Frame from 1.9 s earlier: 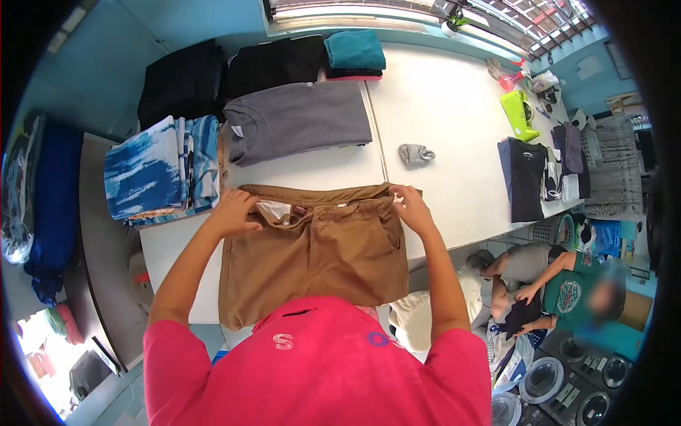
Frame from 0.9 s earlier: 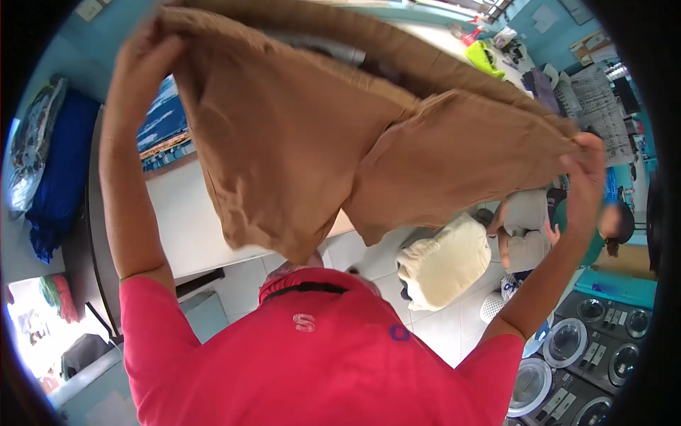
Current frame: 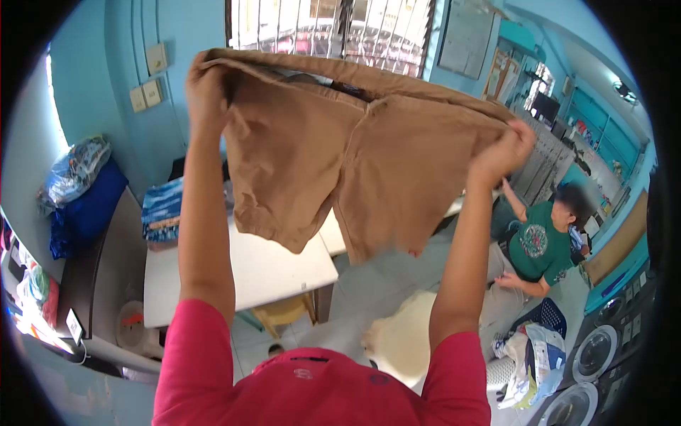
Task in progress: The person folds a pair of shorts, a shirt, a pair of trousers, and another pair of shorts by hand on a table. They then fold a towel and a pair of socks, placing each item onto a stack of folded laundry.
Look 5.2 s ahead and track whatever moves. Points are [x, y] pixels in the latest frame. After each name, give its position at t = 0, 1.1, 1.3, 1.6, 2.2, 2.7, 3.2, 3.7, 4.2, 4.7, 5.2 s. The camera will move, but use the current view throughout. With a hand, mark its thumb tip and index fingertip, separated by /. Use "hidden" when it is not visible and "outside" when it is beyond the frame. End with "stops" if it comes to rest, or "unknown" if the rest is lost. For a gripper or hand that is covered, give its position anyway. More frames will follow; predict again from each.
brown shorts: [351, 154] [321, 165] [320, 173] [296, 181] [325, 170] [262, 224] [256, 253] [256, 243] [260, 233] [255, 239] [255, 239]
left hand: [225, 67]/[228, 54] [304, 41]/[313, 30] [289, 45]/[297, 35] [219, 77]/[225, 67] [259, 107]/[261, 93] [198, 258]/[187, 248] [201, 286]/[193, 285] [196, 269]/[193, 277] [197, 270]/[195, 277] [229, 243]/[224, 230] [226, 247]/[217, 233]
right hand: [504, 124]/[504, 116] [372, 245]/[345, 252] [358, 244]/[332, 242] [380, 219]/[368, 211] [382, 197]/[384, 200] [286, 156]/[294, 152] [213, 142]/[193, 154] [315, 225]/[322, 228] [310, 201]/[314, 204] [289, 209]/[288, 207] [297, 221]/[302, 210]

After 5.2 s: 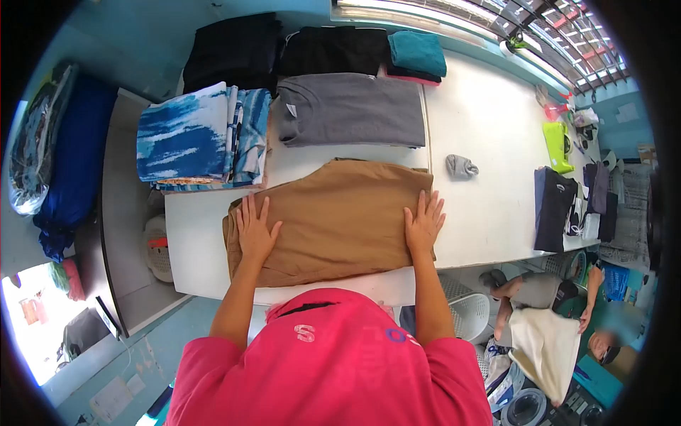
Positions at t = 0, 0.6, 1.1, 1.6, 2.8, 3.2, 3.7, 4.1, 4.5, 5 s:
brown shorts: [335, 222] [335, 222] [325, 225] [332, 232] [385, 237] [383, 237] [186, 35] [208, 57] [228, 44] [228, 44]
left hand: [284, 225]/[269, 199] [296, 214]/[286, 186] [243, 259]/[232, 248] [240, 268]/[242, 249] [338, 233]/[328, 212] [281, 238]/[280, 219] [261, 240]/[264, 228] [260, 236]/[262, 227] [265, 241]/[267, 232] [297, 250]/[307, 241]
right hand: [408, 209]/[424, 192] [386, 187]/[395, 166] [318, 198]/[323, 174] [332, 256]/[330, 235] [401, 283]/[411, 280] [424, 259]/[429, 243] outside [241, 33]/[250, 27] [288, 151]/[284, 140] [406, 336]/[409, 330]

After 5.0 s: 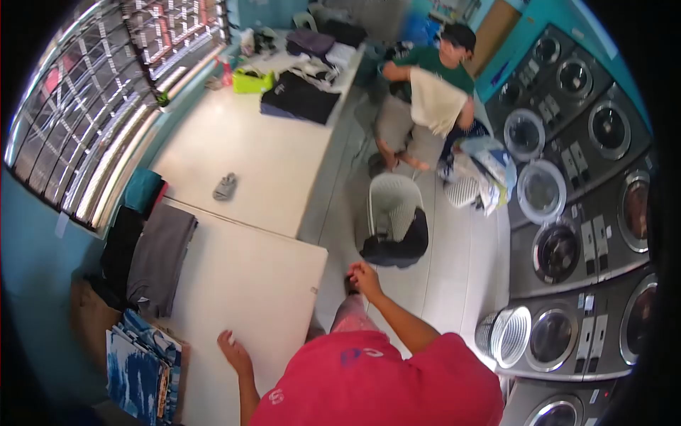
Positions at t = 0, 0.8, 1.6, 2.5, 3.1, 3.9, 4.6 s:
black drawstring shorts: [400, 247] [400, 247] [406, 243] [363, 288] [316, 376] [318, 331] [320, 351]
left hand: [237, 343]/[231, 332] [330, 267]/[308, 245] [329, 245]/[329, 239] [375, 302]/[381, 281] [191, 403]/[175, 391] [268, 408]/[233, 370] outside/[315, 413]
right hand: [353, 272]/[348, 268] [399, 267]/[399, 265] [375, 246]/[374, 240] [384, 315]/[387, 308] [461, 379]/[442, 364] [404, 143]/[405, 124] [362, 395]/[313, 376]

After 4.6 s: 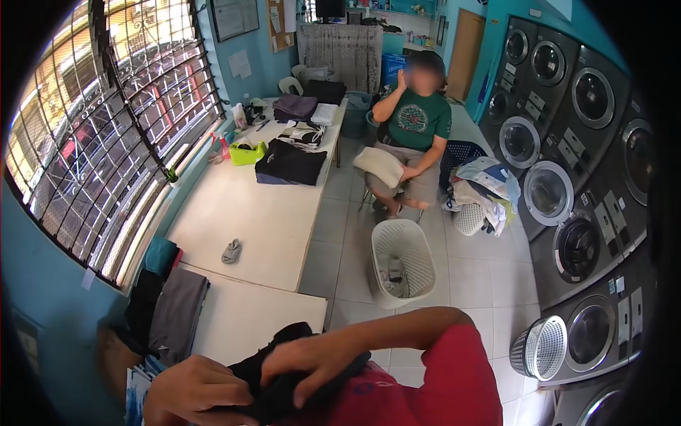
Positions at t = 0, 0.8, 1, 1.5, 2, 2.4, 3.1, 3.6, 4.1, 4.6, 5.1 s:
black drawstring shorts: [282, 373] [202, 287] [201, 255] [253, 319] [252, 326] [247, 331] [239, 317] [203, 259] [212, 282] [213, 330] [225, 342]
left hand: [256, 423]/[244, 404] [103, 336]/[95, 322] [113, 370]/[104, 351] [278, 412]/[263, 400] [264, 407]/[255, 394] [265, 406]/[246, 395] [227, 388]/[221, 383] [87, 301]/[88, 276] [84, 316]/[82, 304] [100, 394]/[81, 370] [164, 296]/[151, 284]
right hand: [301, 406]/[266, 388] [249, 202]/[246, 189] [281, 230]/[274, 220] [337, 351]/[328, 345] [341, 337]/[343, 327] [325, 348]/[322, 323] [315, 326]/[308, 319] [260, 171]/[254, 168] [268, 212]/[251, 221] [302, 260]/[296, 236] [155, 269]/[155, 249]

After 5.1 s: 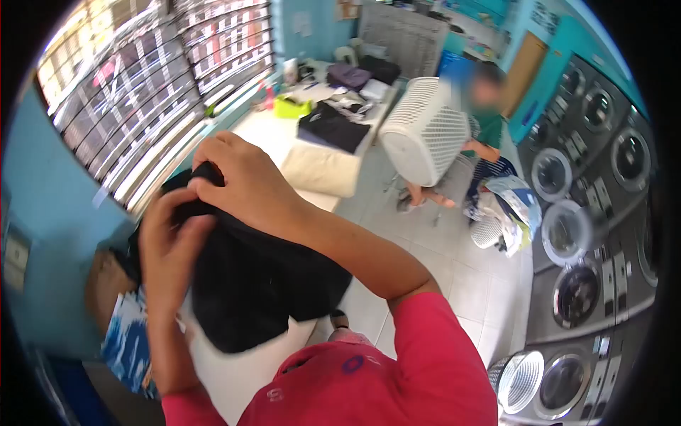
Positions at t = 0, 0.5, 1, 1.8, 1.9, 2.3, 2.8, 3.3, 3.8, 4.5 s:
black drawstring shorts: [255, 279] [200, 224] [187, 245] [193, 240] [202, 244] [248, 271] [237, 271] [237, 271] [231, 268] [250, 271]
left hand: [200, 215]/[188, 199] [188, 178]/[189, 159] [241, 280]/[232, 247] [154, 327]/[152, 306] [170, 335]/[167, 313] [258, 347]/[246, 330] [240, 315]/[225, 303] [246, 295]/[237, 278] [209, 282]/[201, 267] [240, 318]/[230, 312]
right hand: [199, 182]/[204, 161] [200, 171]/[198, 126] [194, 181]/[166, 145] [281, 151]/[266, 142] [289, 170]/[275, 164] [318, 231]/[309, 229] [285, 242]/[277, 226] [252, 271]/[238, 262] [227, 261]/[217, 256] [223, 273]/[206, 273]

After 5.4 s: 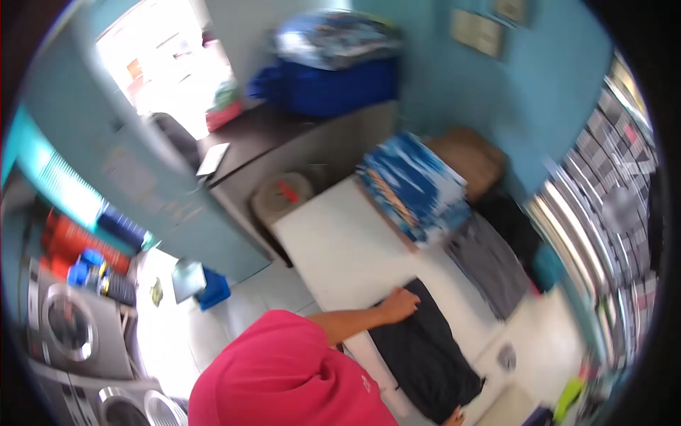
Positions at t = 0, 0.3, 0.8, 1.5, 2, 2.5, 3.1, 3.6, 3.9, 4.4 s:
black drawstring shorts: [424, 351] [420, 344] [462, 357] [453, 356] [448, 369] [434, 318] [500, 148] [469, 125] [479, 99] [465, 146]
left hand: [416, 309]/[417, 303] [409, 296]/[404, 282] [435, 315]/[436, 307] [437, 323]/[435, 336] [431, 337]/[438, 333] [430, 310]/[441, 294] [479, 155]/[508, 149] [438, 138]/[467, 129] [452, 87]/[462, 80] [462, 118]/[451, 112]
right hand: [456, 408]/[458, 413] [454, 399]/[460, 405] [497, 395]/[508, 387] [410, 333]/[432, 329] [391, 355]/[407, 345] [437, 368]/[444, 361] [503, 198]/[547, 178] [487, 127]/[492, 123] [496, 91]/[500, 90] [492, 155]/[499, 166]

